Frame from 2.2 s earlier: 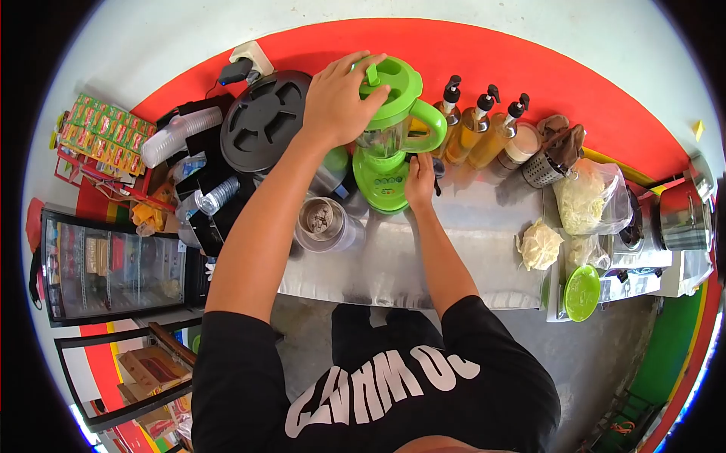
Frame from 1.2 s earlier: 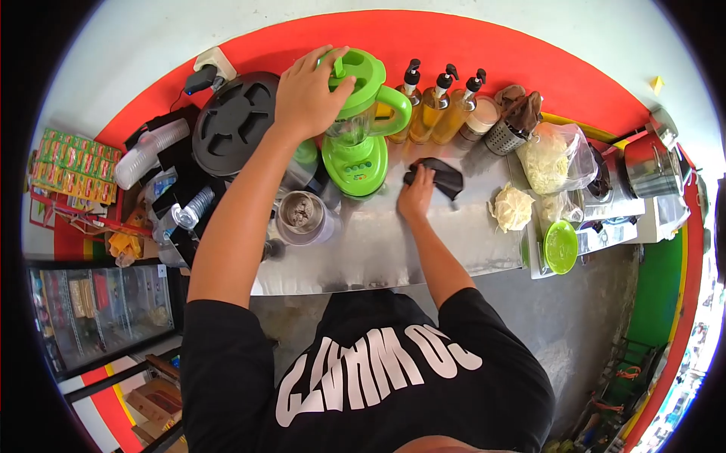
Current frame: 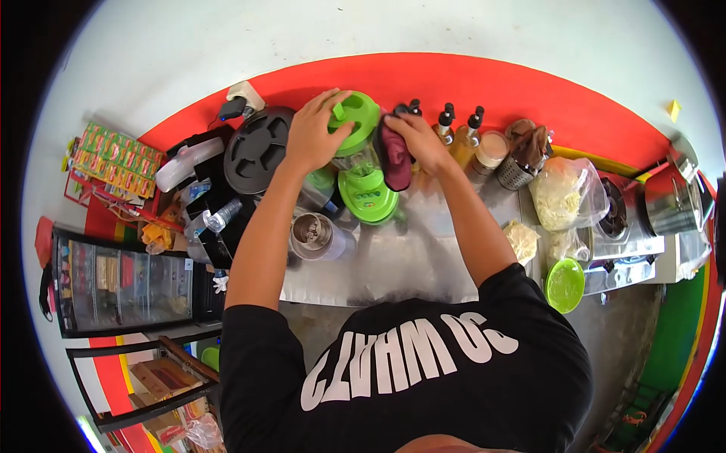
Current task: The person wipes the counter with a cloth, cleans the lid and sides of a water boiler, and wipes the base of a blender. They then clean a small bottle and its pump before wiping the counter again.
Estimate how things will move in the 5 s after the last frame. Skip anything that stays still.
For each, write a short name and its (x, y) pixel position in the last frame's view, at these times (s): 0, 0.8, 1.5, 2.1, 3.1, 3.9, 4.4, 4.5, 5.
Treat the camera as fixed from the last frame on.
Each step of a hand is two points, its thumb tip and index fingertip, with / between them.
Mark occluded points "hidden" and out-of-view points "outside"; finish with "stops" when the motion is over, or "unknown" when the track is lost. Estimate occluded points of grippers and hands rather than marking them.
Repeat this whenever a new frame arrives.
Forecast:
maroon and dark gray cloth: (396, 153) (387, 138) (385, 166) (418, 150) (377, 101) (345, 129) (346, 123) (343, 124) (390, 118)
left hand: (347, 123)/(347, 91) (351, 123)/(347, 92) (348, 124)/(345, 94) (349, 126)/(346, 95) (322, 123)/(332, 100) (318, 120)/(333, 94) stops
right hand: (390, 116)/(384, 121) (378, 149)/(386, 141) (374, 161)/(384, 148) (399, 154)/(407, 147) (358, 120)/(378, 110) (346, 167)/(348, 139) (345, 158)/(351, 135) (342, 158)/(348, 135) (394, 108)/(392, 92)

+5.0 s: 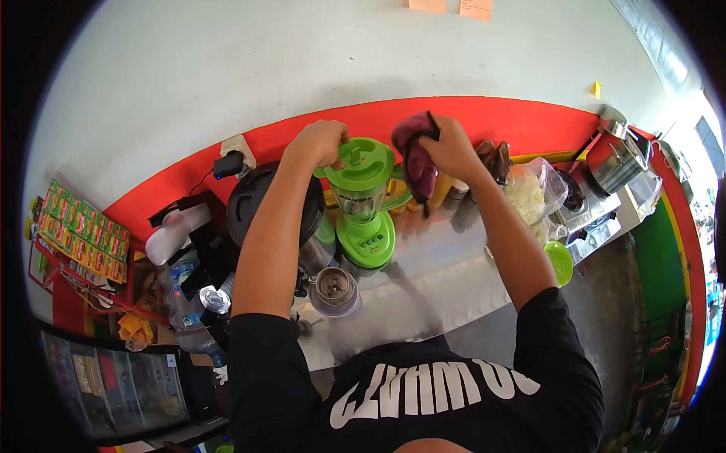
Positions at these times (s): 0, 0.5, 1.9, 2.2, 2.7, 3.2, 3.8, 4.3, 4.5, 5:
maroon and dark gray cloth: (416, 153) (373, 156) (345, 156) (350, 163) (372, 160) (408, 160) (396, 199) (412, 174) (403, 170) (392, 206)
left hand: (336, 168)/(340, 141) (336, 166)/(340, 142) (321, 167)/(335, 140) (325, 165)/(326, 153) (323, 158)/(323, 151) (381, 175)/(351, 136) (382, 202)/(374, 142) (374, 198)/(368, 140) stops
right hand: (420, 143)/(413, 131) (393, 180)/(379, 169) (342, 185)/(345, 172) (352, 205)/(346, 191) (356, 142)/(355, 144) (405, 153)/(396, 156) (409, 183)/(394, 182) (408, 183)/(411, 171) (397, 190)/(404, 169) (386, 208)/(404, 197)

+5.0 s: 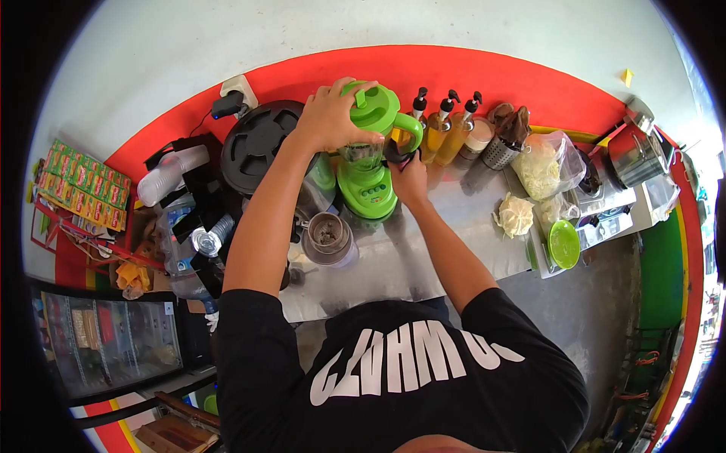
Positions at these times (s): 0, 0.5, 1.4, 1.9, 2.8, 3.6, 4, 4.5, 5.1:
maroon and dark gray cloth: (397, 155) (390, 146) (383, 154) (363, 198) (385, 197) (392, 198) (358, 192) (363, 194) (391, 214)
left hand: (379, 141)/(373, 82) (380, 118)/(370, 80) stops
right hand: (390, 157)/(411, 148) (352, 162)/(376, 142) (376, 171)/(367, 157) (369, 218)/(359, 199) (374, 198)/(392, 168) (377, 218)/(388, 196) (355, 208)/(350, 196) (346, 198)/(349, 195) (398, 231)/(394, 225)

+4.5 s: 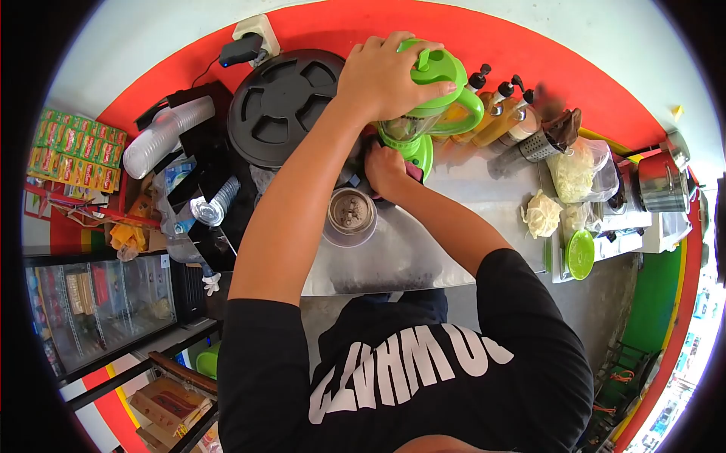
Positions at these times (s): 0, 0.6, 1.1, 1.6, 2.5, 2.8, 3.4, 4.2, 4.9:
maroon and dark gray cloth: (391, 165) (417, 190) (425, 190) (395, 186) (385, 148) (332, 163) (347, 138) (351, 135) (412, 205)
translucent cup with metal filter top: (351, 216) (351, 216) (351, 216) (351, 216) (349, 229) (358, 252) (362, 251) (359, 248) (358, 214)
left hand: (446, 88)/(434, 46) (444, 91)/(438, 47) (403, 111)/(393, 74) (339, 256)/(321, 236) (335, 253)/(318, 241) (343, 274)/(326, 261) (340, 270)/(328, 256) (338, 265)/(325, 251) (341, 235)/(329, 220)
right hand: (372, 168)/(374, 165) (422, 210)/(418, 203) (422, 199)/(431, 182) (394, 199)/(393, 179) (367, 178)/(360, 150) (334, 192)/(321, 174) (325, 182)/(330, 135) (315, 174)/(346, 142) (420, 221)/(410, 211)

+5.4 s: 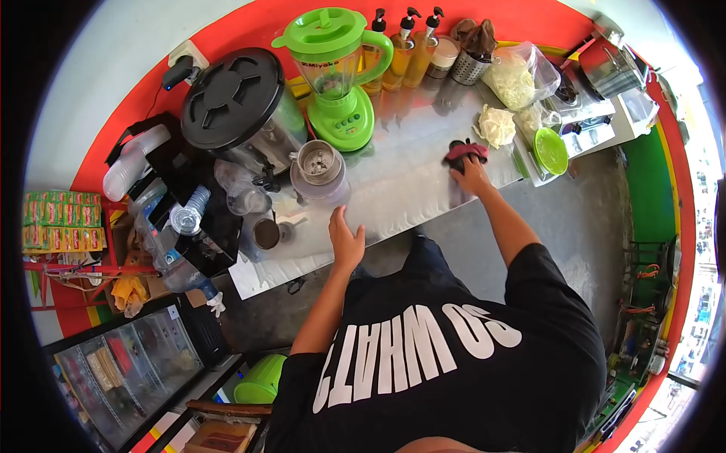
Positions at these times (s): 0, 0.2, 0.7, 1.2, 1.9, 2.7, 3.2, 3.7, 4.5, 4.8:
maroon and dark gray cloth: (465, 154) (434, 127) (433, 110) (406, 137) (480, 110) (455, 87) (457, 91) (455, 102) (468, 104) (461, 96)
pump bottle of amber syrup: (422, 54) (422, 54) (422, 54) (422, 54) (421, 52) (435, 102) (441, 101) (444, 102) (449, 110) (446, 113)
left hand: (359, 224)/(340, 205) (367, 229)/(351, 203) (389, 215)/(373, 191) (425, 104)/(424, 83) (436, 32)/(421, 21) (458, 93)/(458, 75) (464, 92)/(455, 79) (465, 90)/(453, 76) (470, 100)/(455, 87) (467, 101)/(452, 89)
right hand: (451, 171)/(460, 154) (416, 146)/(426, 130) (431, 130)/(429, 121) (417, 153)/(406, 151) (496, 96)/(484, 89) (453, 110)/(449, 76) (445, 110)/(445, 85) (451, 118)/(440, 87) (456, 113)/(450, 90) (455, 107)/(441, 91)

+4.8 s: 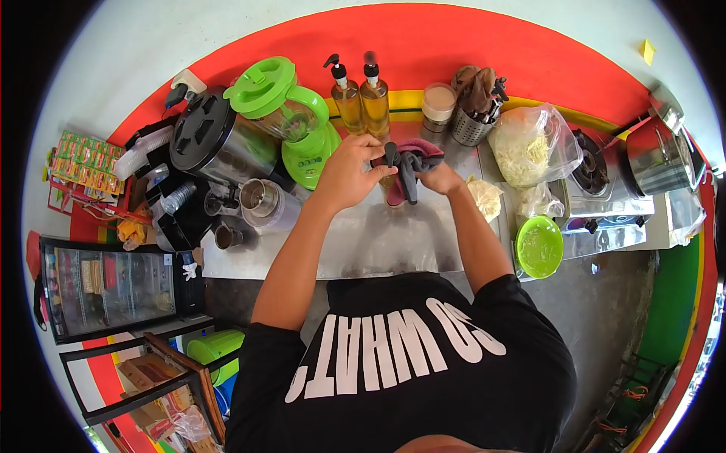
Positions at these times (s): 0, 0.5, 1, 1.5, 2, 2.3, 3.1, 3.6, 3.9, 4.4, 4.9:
maroon and dark gray cloth: (414, 162) (408, 178) (404, 194) (386, 164) (391, 191) (385, 180) (399, 194) (360, 195) (375, 202) (382, 209) (428, 168)
pump bottle of amber syrup: (392, 178) (396, 171) (390, 175) (368, 160) (360, 170) (359, 170) (359, 182) (351, 171) (349, 174) (353, 186) (319, 223)
left hand: (393, 173)/(384, 155) (395, 173)/(386, 158) (392, 167)/(377, 155) (371, 159)/(359, 149) (357, 164)/(345, 159) (364, 169)/(357, 160) (341, 183)/(342, 171) (349, 171)/(346, 161) (333, 168)/(328, 160) (313, 162)/(316, 181) (280, 211)/(286, 230)
right hand: (400, 174)/(393, 152) (375, 186)/(385, 157) (383, 204)/(388, 173) (361, 178)/(363, 149) (376, 201)/(378, 170) (378, 187)/(362, 157) (389, 210)/(391, 194) (361, 201)/(352, 155) (372, 207)/(368, 170) (384, 202)/(389, 183) (401, 164)/(430, 143)

